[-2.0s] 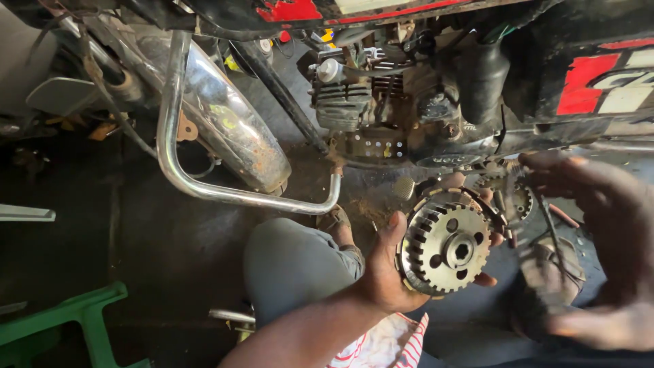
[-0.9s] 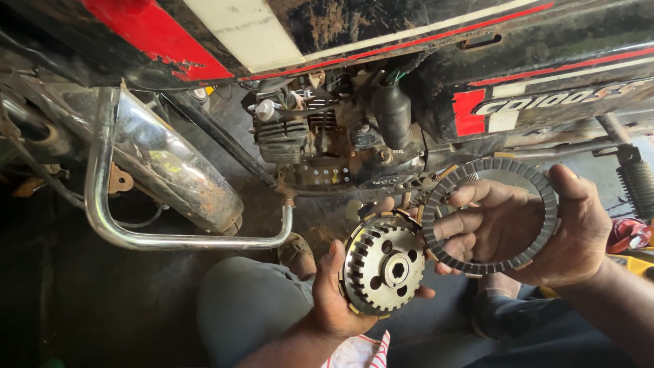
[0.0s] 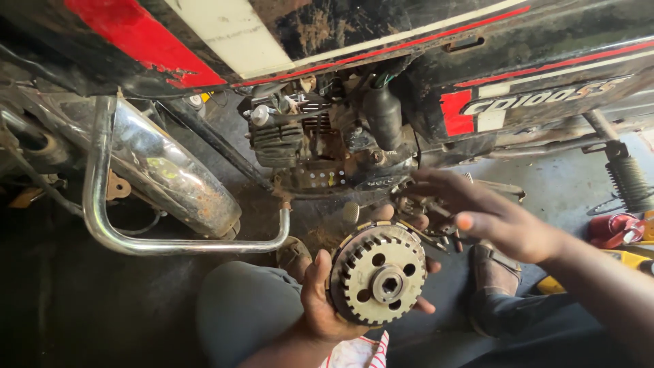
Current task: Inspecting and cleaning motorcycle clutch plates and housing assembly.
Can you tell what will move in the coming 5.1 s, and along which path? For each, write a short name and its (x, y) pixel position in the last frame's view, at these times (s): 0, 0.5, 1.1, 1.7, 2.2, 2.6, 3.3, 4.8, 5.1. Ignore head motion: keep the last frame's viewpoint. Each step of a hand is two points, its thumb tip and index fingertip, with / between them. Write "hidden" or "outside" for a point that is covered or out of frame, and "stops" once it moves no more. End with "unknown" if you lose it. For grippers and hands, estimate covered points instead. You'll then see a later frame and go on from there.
toothed metal clutch hub: (380, 276) (383, 280) (372, 258) (379, 263) (380, 265) stops
steel clutch plate with inner teeth: (376, 271) (380, 275) (369, 257) (376, 262) (378, 264) (383, 266) (382, 263) (391, 268) (390, 269)
left hand: (317, 248)/(387, 207) (319, 248)/(392, 213) (316, 228)/(378, 210) (337, 233)/(386, 229) (334, 236)/(387, 220) (333, 236)/(381, 215) (328, 239)/(385, 223) (346, 256)/(390, 227) (343, 255)/(389, 218)
right hand: (464, 220)/(420, 173) (440, 240)/(399, 186) (395, 315)/(382, 224) (392, 306)/(370, 228) (397, 310)/(375, 230) (404, 323)/(388, 231) (403, 329)/(392, 223) (399, 324)/(366, 243) (396, 323)/(375, 225)

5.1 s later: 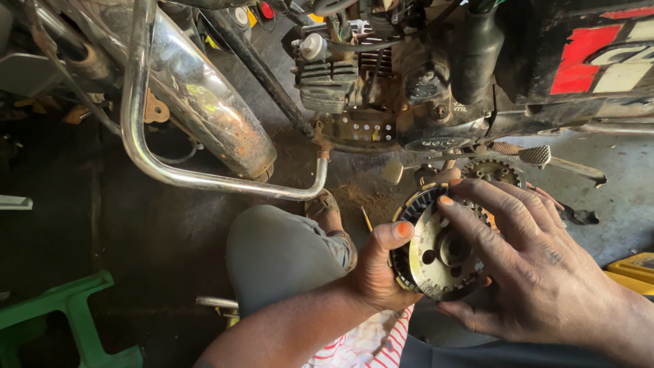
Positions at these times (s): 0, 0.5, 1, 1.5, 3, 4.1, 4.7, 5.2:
toothed metal clutch hub: (437, 245) (438, 239) (445, 246) (434, 236) (447, 244) (449, 249) (453, 247) (451, 239)
steel clutch plate with inner teeth: (455, 248) (569, 198) (605, 212) outside outside outside outside outside
dark ribbed clutch friction plate: (431, 241) (433, 237) (441, 246) (429, 234) (442, 240) (444, 245) (449, 243) (447, 235)
bunch of tabbed friction plates: hidden (486, 207) (488, 204) (480, 194) (497, 203) (496, 208) (508, 206) (505, 202)
left hand: (404, 225)/(457, 192) (395, 221)/(451, 186) (403, 227)/(459, 175) (389, 220)/(443, 163) (408, 226)/(463, 172) (401, 226)/(469, 177) (404, 224)/(465, 172) (411, 215)/(466, 168)
right hand: (448, 306)/(449, 197) (632, 242)/(521, 157) outside/(528, 190) outside/(583, 151) outside outside outside outside

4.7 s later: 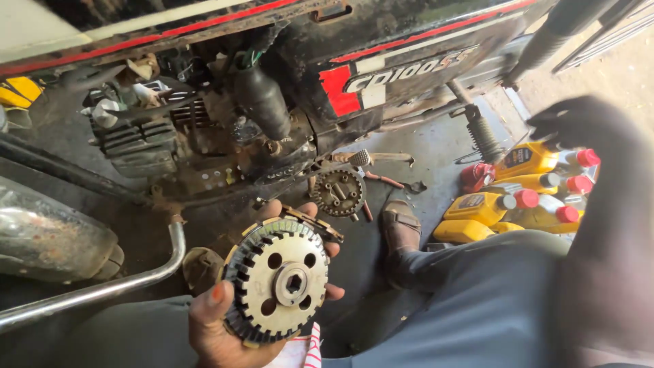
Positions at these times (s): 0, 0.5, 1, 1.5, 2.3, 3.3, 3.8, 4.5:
toothed metal clutch hub: (283, 280) (283, 271) (281, 270) (280, 282) (294, 273) stops
dark ribbed clutch friction plate: (278, 278) (278, 269) (277, 269) (275, 280) (292, 272) (288, 280) stops
left hand: (217, 288)/(277, 204) (225, 274)/(281, 199) (223, 275)/(281, 198) (220, 285)/(286, 216) (226, 249)/(295, 223) (239, 250)/(293, 223) (241, 250)/(292, 226) (234, 245)/(287, 217)
right hand: (547, 134)/(532, 122) (498, 148)/(487, 148) (496, 134)/(495, 142) (482, 111)/(485, 120) (325, 317)/(269, 241) (315, 324)/(261, 246) (319, 326)/(262, 249) (312, 319)/(255, 253)

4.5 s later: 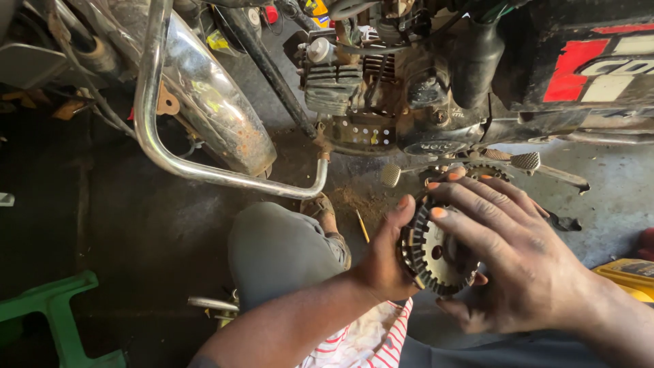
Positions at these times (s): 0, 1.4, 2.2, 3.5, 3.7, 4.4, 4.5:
toothed metal clutch hub: (439, 248) (424, 223) (425, 229) (425, 231) (417, 225) (423, 225) (424, 225)
dark ribbed clutch friction plate: (441, 246) (516, 165) (503, 162) (505, 164) (507, 195) (442, 234) (444, 234)
bunch of tabbed friction plates: hidden (448, 174) (457, 182) (466, 189) (453, 181) (455, 172) (457, 172)
left hand: (400, 194)/(457, 191) (371, 186)/(429, 165) (363, 196)/(428, 156) (360, 199)/(427, 157) (353, 193)/(417, 149) (360, 191)/(424, 152) (360, 191)/(424, 152)
right hand: (446, 297)/(439, 209) (592, 200)/(557, 173) (586, 168)/(562, 163) (590, 180)/(567, 168) (568, 240)/(541, 204) (474, 303)/(451, 267) (476, 302)/(455, 266)

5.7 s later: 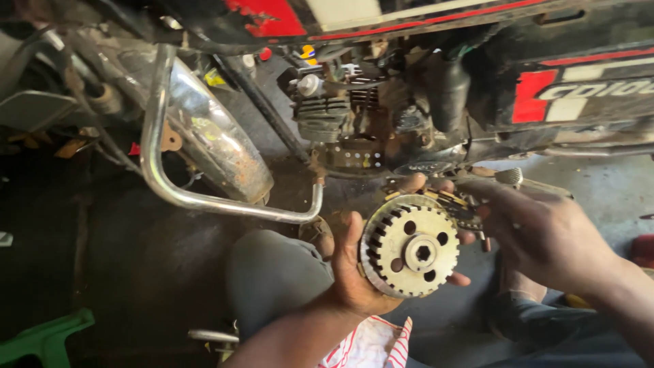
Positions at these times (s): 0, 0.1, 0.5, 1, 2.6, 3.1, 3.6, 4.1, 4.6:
toothed metal clutch hub: (412, 247) (412, 246) (424, 245) (420, 246) (454, 246) (440, 231) (401, 246) (424, 264) (427, 265)
steel clutch plate with inner teeth: (408, 245) (408, 244) (419, 242) (417, 245) (455, 242) (438, 220) (502, 216) (587, 209) (566, 212)
bunch of tabbed friction plates: (447, 200) (445, 198) hidden hidden hidden hidden (441, 209) (458, 217) (461, 218)
left hand: (346, 210)/(418, 181) (346, 208)/(417, 177) (376, 214)/(429, 205) (385, 214)/(428, 205) unknown
right hand: (483, 223)/(467, 182) (484, 219)/(475, 175) (434, 295)/(433, 197) (420, 290)/(417, 200) (457, 298)/(446, 202) (451, 263)/(430, 202) (509, 287)/(486, 153) outside/(518, 169) outside/(498, 191)

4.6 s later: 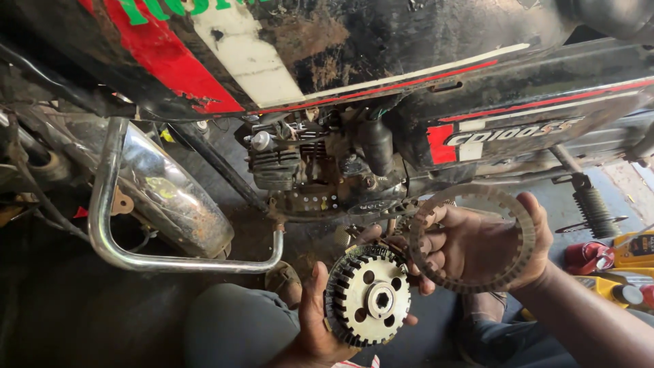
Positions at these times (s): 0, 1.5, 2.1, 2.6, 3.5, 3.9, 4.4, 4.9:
toothed metal clutch hub: (371, 296) (374, 300) (378, 303) (391, 299) (379, 296) (355, 312) (347, 299) (360, 302)
steel clutch plate with inner teeth: (472, 238) (410, 249) (505, 204) (650, 248) hidden hidden hidden hidden
bunch of tabbed friction plates: (394, 250) (403, 255) (417, 265) (433, 259) (420, 261) (391, 272) (378, 263) hidden
left hand: (313, 260)/(376, 227) (321, 268)/(393, 265) (322, 265)/(387, 237) (333, 261)/(400, 231) (325, 260)/(391, 230) (301, 272)/(371, 247) (281, 264)/(350, 239) (305, 262)/(372, 257)
right hand: (536, 195)/(421, 224) (416, 305)/(423, 199) (499, 250)/(528, 147) (640, 246)/(639, 235) (580, 210)/(576, 236) (442, 292)/(419, 227) (388, 341)/(368, 235) (382, 348)/(344, 262)

